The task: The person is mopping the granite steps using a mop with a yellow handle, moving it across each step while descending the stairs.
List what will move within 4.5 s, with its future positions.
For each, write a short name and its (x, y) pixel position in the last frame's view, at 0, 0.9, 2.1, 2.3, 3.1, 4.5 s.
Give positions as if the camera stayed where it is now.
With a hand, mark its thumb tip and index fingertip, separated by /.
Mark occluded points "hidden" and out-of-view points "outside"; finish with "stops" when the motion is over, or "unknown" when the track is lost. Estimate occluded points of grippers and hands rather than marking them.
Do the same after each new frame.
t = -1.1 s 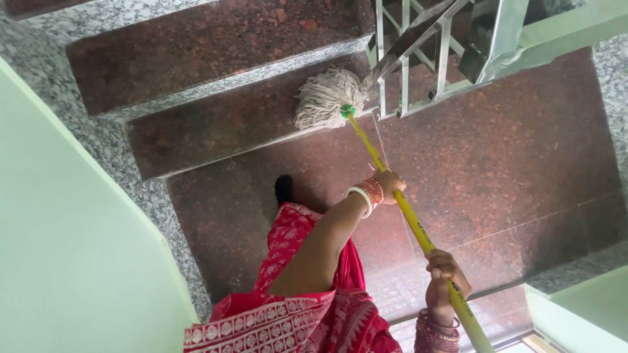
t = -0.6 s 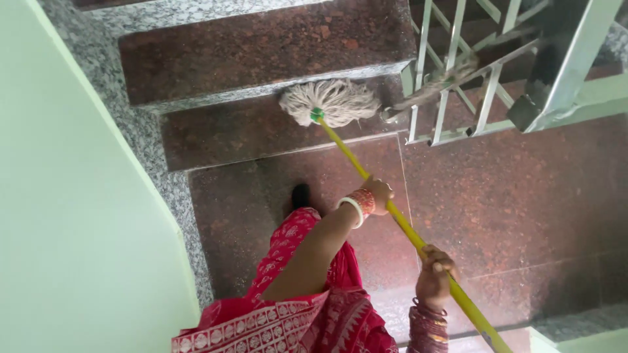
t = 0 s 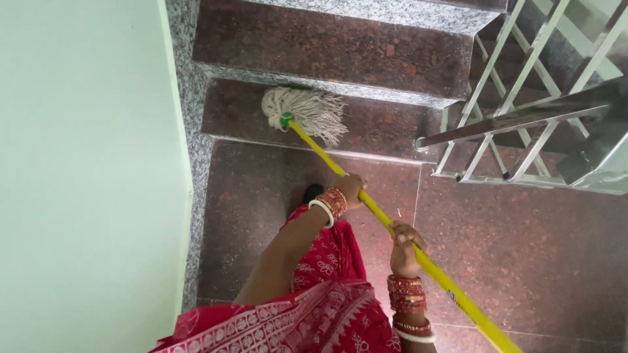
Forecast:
string mop with yellow handle: (365, 198) (342, 171) (279, 134) (299, 138) (332, 159) (367, 188)
left hand: (369, 202)/(365, 194) (340, 171)/(342, 166) (276, 125)/(277, 118) (311, 141)/(310, 133) (338, 168)/(338, 166) (369, 188)/(366, 185)
right hand: (403, 239)/(401, 242) (412, 267)/(409, 270) (307, 187)/(316, 195) (337, 221)/(343, 229) (367, 280)/(372, 276) (402, 305)/(405, 306)

